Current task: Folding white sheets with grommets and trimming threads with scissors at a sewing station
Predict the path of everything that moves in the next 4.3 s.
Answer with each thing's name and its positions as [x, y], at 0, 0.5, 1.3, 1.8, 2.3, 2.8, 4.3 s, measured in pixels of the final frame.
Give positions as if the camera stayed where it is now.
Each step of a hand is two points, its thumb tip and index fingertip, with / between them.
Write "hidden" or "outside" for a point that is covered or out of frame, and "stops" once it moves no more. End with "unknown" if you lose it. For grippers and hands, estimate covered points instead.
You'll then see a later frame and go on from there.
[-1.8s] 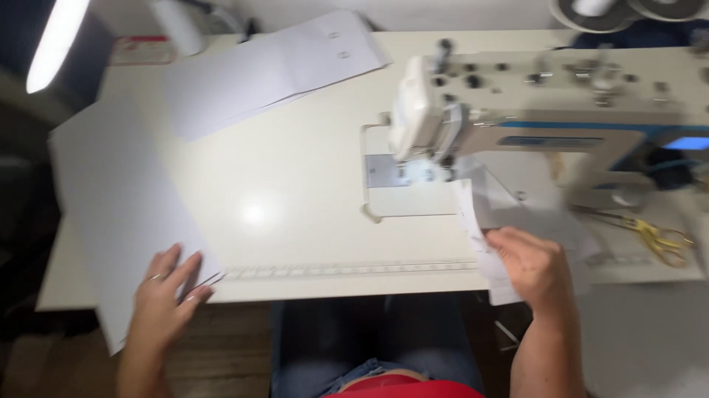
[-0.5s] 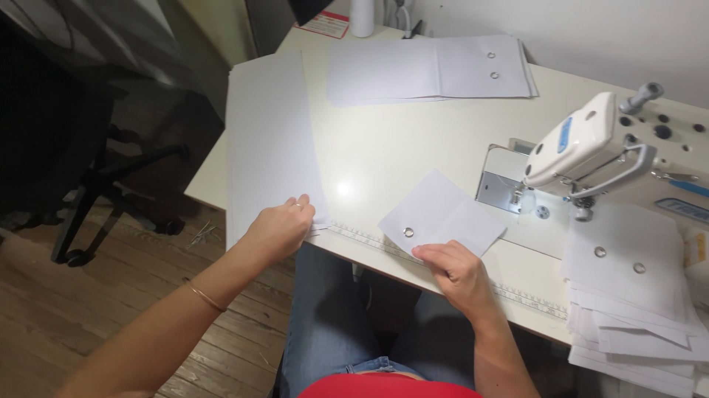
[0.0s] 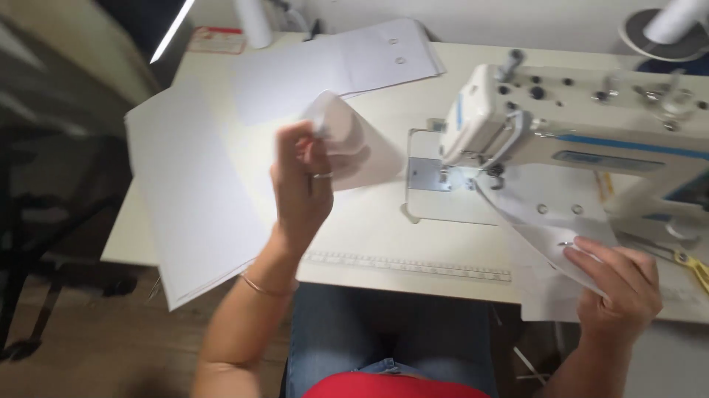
small white fabric piece with two grommets: [545, 241] [534, 226] [535, 218] [535, 218] [535, 218] [526, 214] [377, 214]
long white fabric strip: [349, 149] [406, 231] [355, 187] [380, 186] [386, 157] [382, 165] [374, 155]
left hand: [316, 144]/[318, 134] [334, 255]/[333, 250] [329, 155]/[307, 84] [352, 205]/[362, 182] [373, 152]/[385, 115] [352, 184]/[362, 174] [341, 216]/[345, 201]
right hand: [608, 260]/[566, 252] [518, 306]/[533, 242] [443, 269]/[421, 236] [413, 230]/[418, 189] [444, 244]/[451, 199] [514, 261]/[505, 236] [447, 249]/[422, 250]

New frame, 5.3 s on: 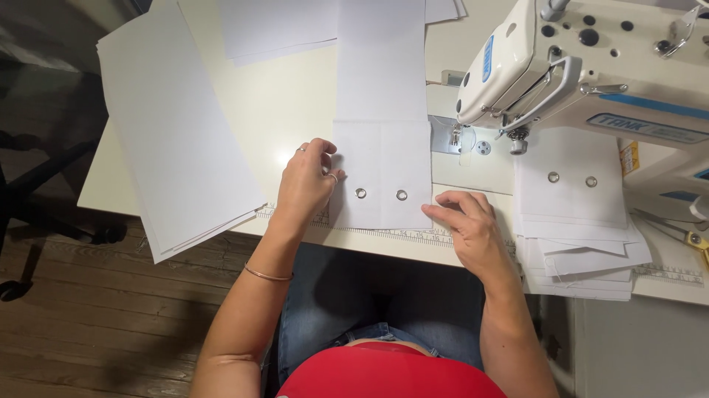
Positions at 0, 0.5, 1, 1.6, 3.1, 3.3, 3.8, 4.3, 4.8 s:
small white fabric piece with two grommets: [381, 175] [381, 176] [380, 176] [382, 175] [410, 185] stops
long white fabric strip: [381, 105] [381, 111] [379, 110] [381, 107] [415, 112] stops
left hand: [337, 173]/[330, 153] [337, 175]/[331, 160] [336, 175]/[330, 160] [336, 173]/[331, 159] [429, 152]/[443, 136] [433, 150]/[445, 133] [434, 150]/[446, 133] [433, 149]/[449, 133] [446, 164]/[445, 135]
right hand: [450, 216]/[424, 214] [450, 218]/[425, 214] [450, 218]/[425, 214] [452, 213]/[425, 211] [462, 238]/[446, 228] [466, 231]/[449, 223] [465, 229]/[451, 223] [465, 227]/[452, 223] [678, 223]/outside

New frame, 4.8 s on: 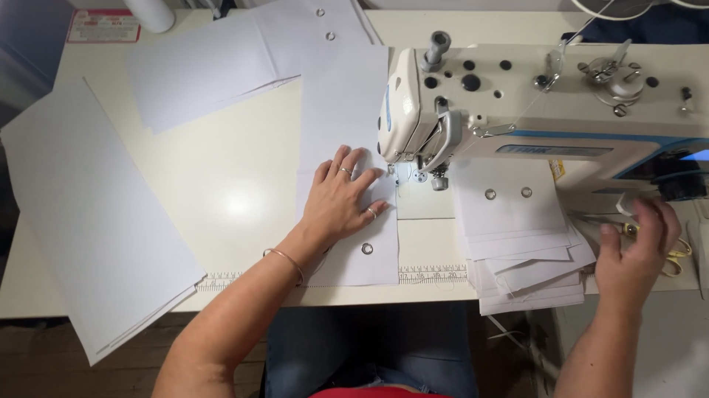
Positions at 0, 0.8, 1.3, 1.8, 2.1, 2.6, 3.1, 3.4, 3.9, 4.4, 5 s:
small white fabric piece with two grommets: [350, 232] [349, 230] [351, 230] [353, 227] [353, 215] [351, 196] [345, 175] [345, 165] [344, 146] [343, 129] [343, 122]
long white fabric strip: [343, 155] [341, 154] [344, 152] [345, 148] [345, 138] [346, 121] [341, 109] [340, 102] [340, 85] [342, 72] [343, 63]
yellow-handled scissors: [636, 233] [676, 250] [670, 247] [654, 244] stops
left hand: [383, 204]/[378, 175] [384, 202]/[377, 173] [386, 203]/[378, 173] [387, 199]/[380, 167] [388, 188]/[379, 160] [386, 172]/[378, 138] [372, 225]/[379, 221] [373, 219]/[381, 214] [365, 199]/[380, 195] [350, 181]/[380, 176] [354, 167]/[377, 170]
right hand: [610, 227]/[631, 207] [589, 234]/[634, 208] [622, 241]/[608, 215] [406, 273]/[388, 273] [410, 261]/[388, 264] [413, 246]/[386, 243] [405, 231]/[389, 229] [410, 224]/[388, 215] [419, 232]/[403, 207] [604, 221]/[641, 203] [603, 232]/[644, 205]

